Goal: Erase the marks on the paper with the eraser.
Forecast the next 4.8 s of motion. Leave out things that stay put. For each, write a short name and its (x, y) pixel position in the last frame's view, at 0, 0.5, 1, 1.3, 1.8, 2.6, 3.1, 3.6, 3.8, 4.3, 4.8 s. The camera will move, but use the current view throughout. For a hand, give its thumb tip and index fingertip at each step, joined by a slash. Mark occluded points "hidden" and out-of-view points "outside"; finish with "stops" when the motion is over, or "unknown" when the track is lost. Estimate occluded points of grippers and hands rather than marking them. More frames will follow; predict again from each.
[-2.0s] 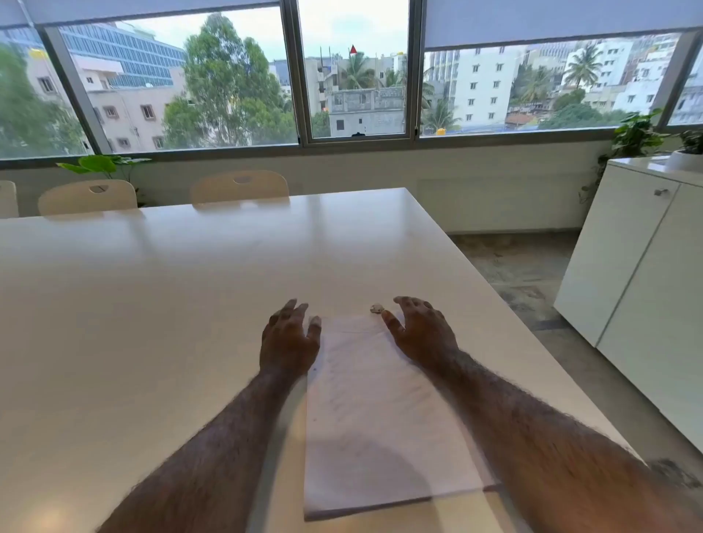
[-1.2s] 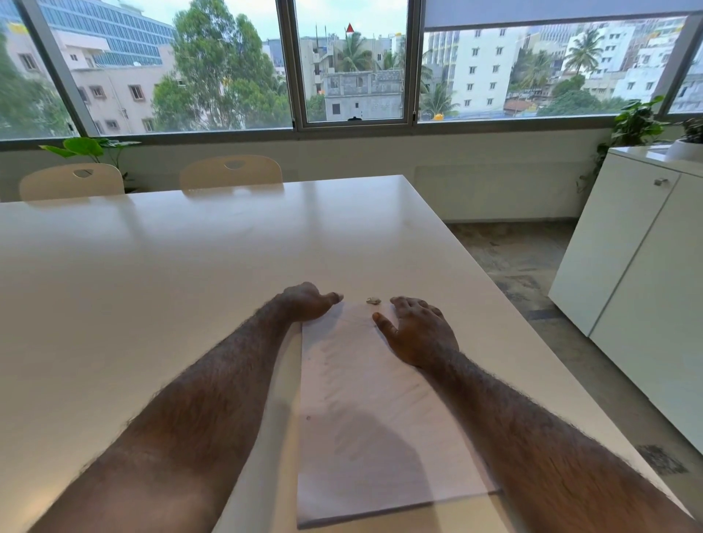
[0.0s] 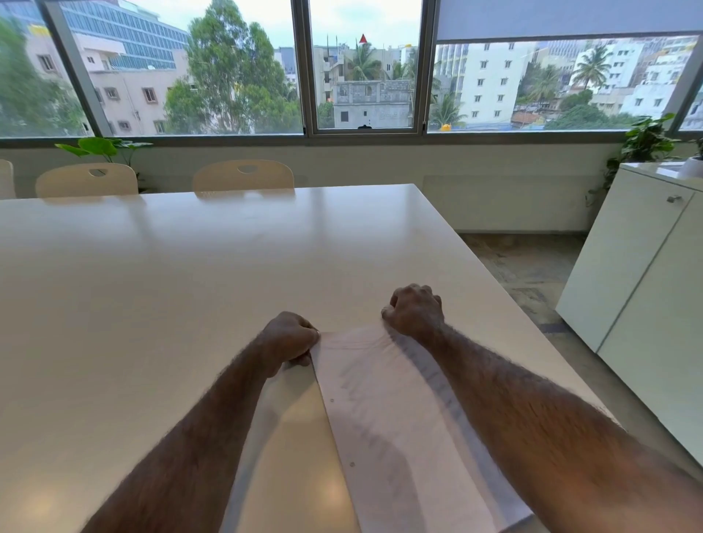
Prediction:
white paper sheets with pencil marks: (409, 423) (422, 425) (423, 418) (419, 414) (419, 414) (416, 418) stops
small white eraser: (387, 312) (350, 349) (320, 366) hidden hidden hidden hidden hidden hidden hidden hidden
left hand: (310, 338)/(318, 346) (317, 355)/(318, 332) (330, 383)/(320, 345) stops
right hand: (388, 309)/(395, 307) (352, 349)/(350, 346) (321, 362)/(319, 359) (316, 357)/(317, 354) (309, 360)/(308, 357) (354, 341)/(364, 340) (339, 360)/(349, 354) (373, 345)/(385, 343) (377, 337)/(387, 336) (364, 344)/(372, 345) (401, 329)/(411, 331)

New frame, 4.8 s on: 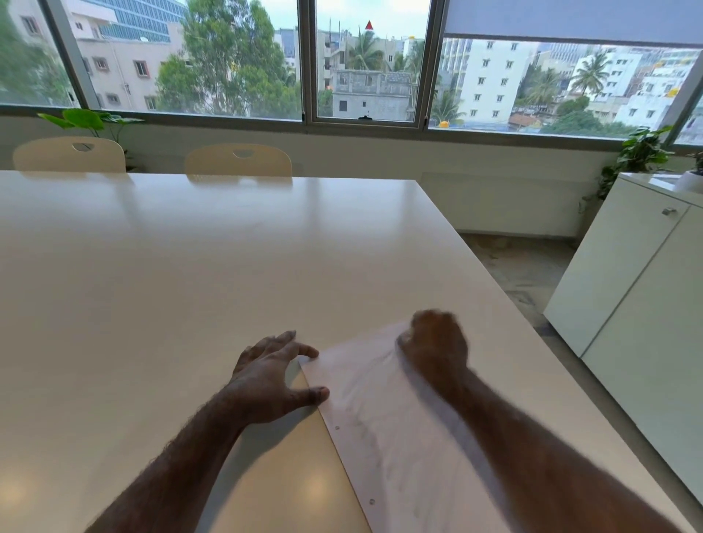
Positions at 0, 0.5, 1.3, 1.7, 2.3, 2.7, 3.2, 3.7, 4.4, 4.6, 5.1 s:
small white eraser: hidden hidden hidden (426, 323) (429, 350) (374, 367) (383, 361) hidden hidden hidden (397, 362)
left hand: (327, 392)/(318, 352) (331, 393)/(317, 351) (329, 393)/(318, 352) (331, 393)/(318, 352) (332, 389)/(335, 362) (341, 420)/(336, 356) stops
right hand: (405, 334)/(415, 336) (337, 378)/(349, 374) (407, 349)/(420, 349) (426, 324)/(434, 321) (425, 348)/(433, 348) (366, 370)/(366, 363) (378, 362)/(381, 362) (401, 359)/(406, 360) (400, 362)/(406, 364) (390, 365)/(392, 364) (395, 366)/(387, 359)

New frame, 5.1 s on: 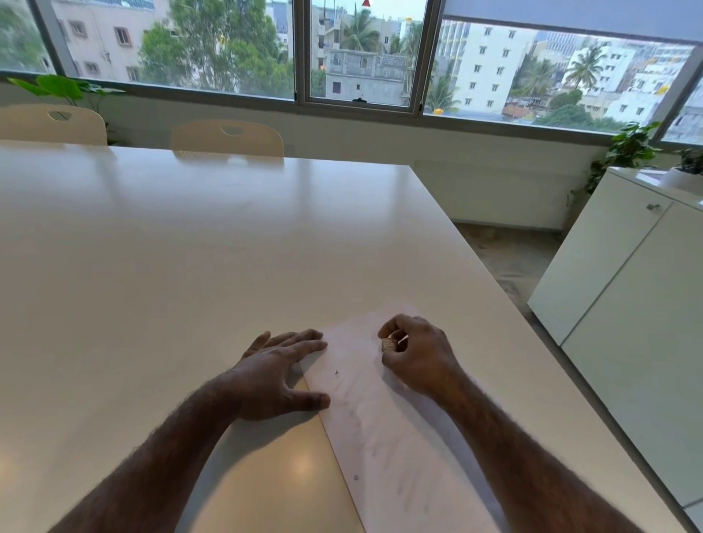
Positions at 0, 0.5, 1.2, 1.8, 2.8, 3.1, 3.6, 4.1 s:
small white eraser: (388, 345) (376, 362) hidden hidden hidden hidden hidden hidden
left hand: (330, 403)/(329, 338) (331, 399)/(328, 336) (330, 400)/(327, 337) (330, 400)/(329, 336) (331, 399)/(318, 322) (332, 399)/(319, 322) (332, 397)/(319, 320) (329, 403)/(331, 336)
right hand: (386, 349)/(378, 342) (379, 364)/(372, 365) (351, 357)/(355, 351) (384, 337)/(390, 332) (351, 338)/(354, 331) (391, 327)/(397, 323) (369, 357)/(371, 353) (394, 348)/(397, 343)

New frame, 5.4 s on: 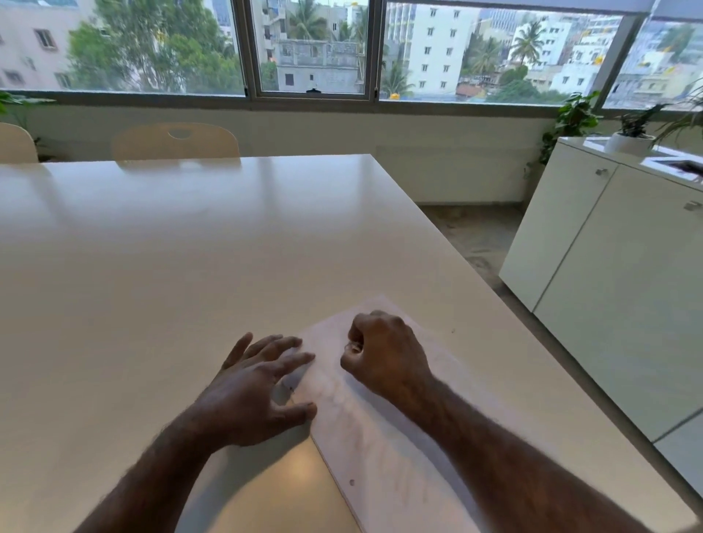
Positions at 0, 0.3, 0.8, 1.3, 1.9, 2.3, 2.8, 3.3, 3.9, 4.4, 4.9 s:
small white eraser: (353, 348) (358, 350) hidden hidden hidden hidden hidden (368, 337) (294, 392) (311, 341) (366, 313)
left hand: (319, 412)/(319, 346) (335, 440)/(319, 343) (330, 438)/(315, 341) (331, 437)/(316, 339) (331, 439)/(315, 340) (331, 438)/(316, 339) (329, 441)/(315, 341) (332, 424)/(300, 321) (282, 335)/(287, 324) (288, 346)/(288, 327) (285, 343)/(294, 325)
right hand: (350, 347)/(351, 343) (356, 347)/(356, 345) (322, 381)/(324, 376) (366, 347)/(368, 342) (336, 375)/(339, 373) (354, 368)/(354, 366) (379, 350)/(381, 346) (370, 339)/(367, 351) (296, 389)/(278, 400) (317, 338)/(313, 344) (376, 316)/(373, 314)

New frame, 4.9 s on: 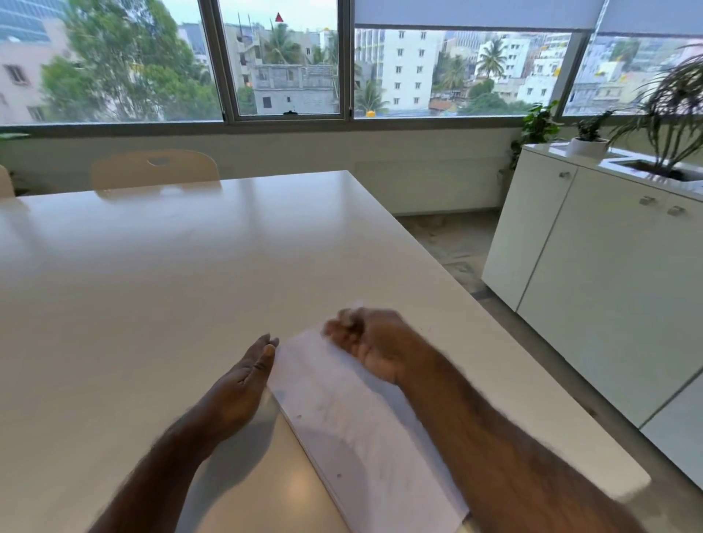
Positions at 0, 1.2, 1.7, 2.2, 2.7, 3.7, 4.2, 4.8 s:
small white eraser: (346, 318) (300, 358) (316, 344) (320, 413) (429, 331) (388, 342) (330, 361) (317, 357)
left hand: (270, 351)/(280, 335) (292, 378)/(291, 345) (291, 381)/(282, 343) (309, 418)/(289, 349) (299, 456)/(308, 359) (308, 430)/(303, 356) stops
right hand: (356, 320)/(352, 317) (311, 347)/(301, 351) (326, 350)/(317, 350) (321, 408)/(301, 416) (428, 326)/(426, 325) (387, 344)/(390, 344) (332, 359)/(331, 355) (320, 354)/(325, 353)

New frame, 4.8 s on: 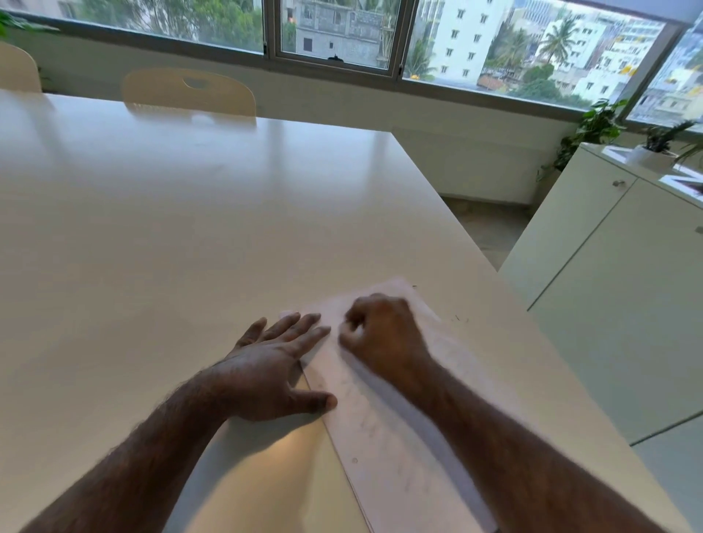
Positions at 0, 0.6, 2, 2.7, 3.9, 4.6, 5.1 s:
white paper sheets with pencil marks: (406, 391) (406, 395) (415, 400) (414, 397) (417, 402) stops
small white eraser: (346, 326) (373, 353) (383, 365) hidden hidden hidden hidden
left hand: (336, 403)/(330, 320) (335, 401)/(329, 321) (351, 424)/(344, 325) (346, 420)/(341, 323) (349, 427)/(342, 326) stops
right hand: (352, 324)/(355, 323) (370, 351)/(370, 353) (381, 359)/(381, 358) (399, 354)/(400, 359) (382, 365)/(381, 366) (384, 379)/(382, 378) (434, 345)/(434, 348)

